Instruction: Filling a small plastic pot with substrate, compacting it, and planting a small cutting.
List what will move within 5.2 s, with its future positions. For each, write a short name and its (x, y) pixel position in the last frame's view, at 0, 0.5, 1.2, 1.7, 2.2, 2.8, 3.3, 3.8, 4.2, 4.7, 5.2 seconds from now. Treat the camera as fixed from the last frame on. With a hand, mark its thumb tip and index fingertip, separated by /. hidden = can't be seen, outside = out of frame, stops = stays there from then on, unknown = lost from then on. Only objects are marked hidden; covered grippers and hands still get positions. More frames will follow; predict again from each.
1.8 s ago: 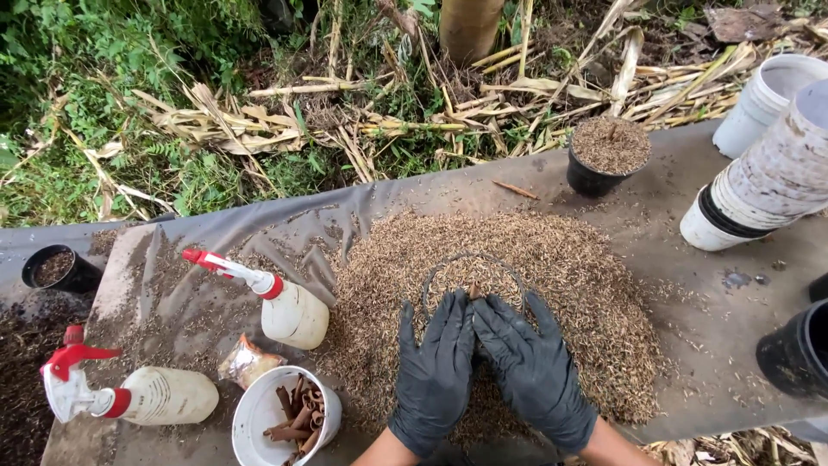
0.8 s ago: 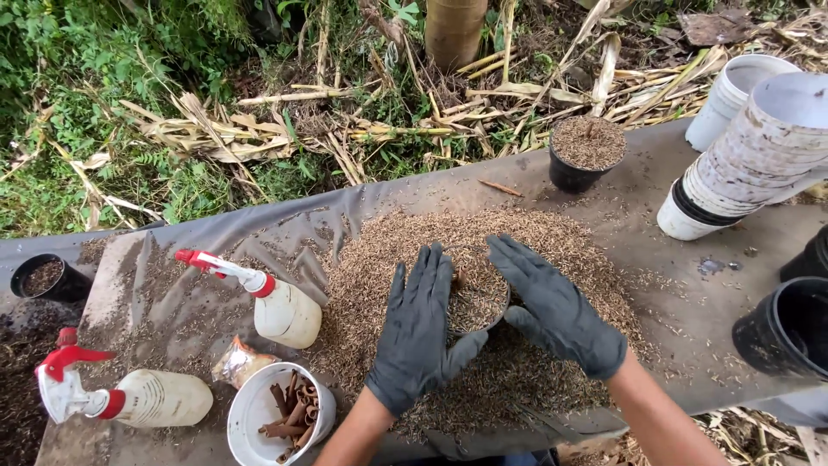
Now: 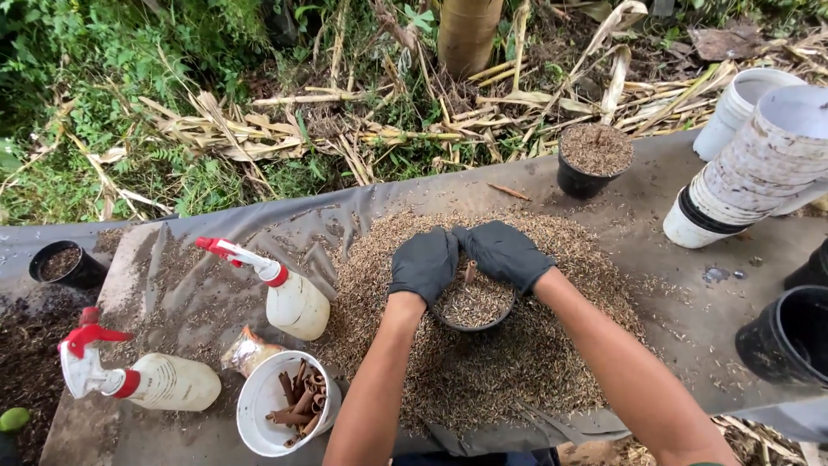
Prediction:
left hand: (456, 232)/(443, 250) (453, 244)/(444, 258) (474, 241)/(459, 252) (440, 222)/(438, 234) (441, 238)/(439, 246) (491, 327)/(454, 266) (483, 332)/(461, 280) (481, 328)/(462, 278) (468, 329)/(466, 290) (474, 328)/(464, 293) (479, 316)/(452, 253)
right hand: (453, 248)/(465, 253) (462, 253)/(473, 254) (457, 245)/(471, 245) (447, 229)/(467, 241) (442, 261)/(450, 260) (449, 225)/(454, 245) (478, 323)/(480, 275) (467, 326)/(472, 285) (474, 325)/(472, 297) (496, 327)/(468, 308) (486, 326)/(490, 275)

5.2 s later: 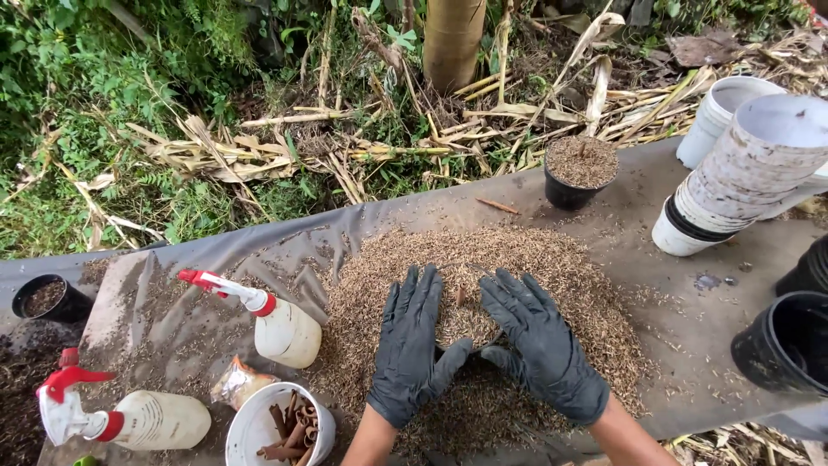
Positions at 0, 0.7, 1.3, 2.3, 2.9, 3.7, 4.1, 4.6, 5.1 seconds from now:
left hand: (470, 338)/(441, 274) (483, 331)/(461, 264) (494, 328)/(470, 263) (486, 345)/(456, 278) (476, 345)/(454, 287) (473, 344)/(465, 307) (466, 348)/(464, 318) (454, 351)/(439, 310) (432, 324)/(406, 290)
right hand: (479, 347)/(481, 295) (483, 342)/(465, 264) (477, 329)/(463, 265) (476, 357)/(468, 275) (469, 351)/(466, 296) (473, 351)/(465, 307) (474, 347)/(470, 318) (504, 342)/(504, 295) (564, 312)/(564, 284)

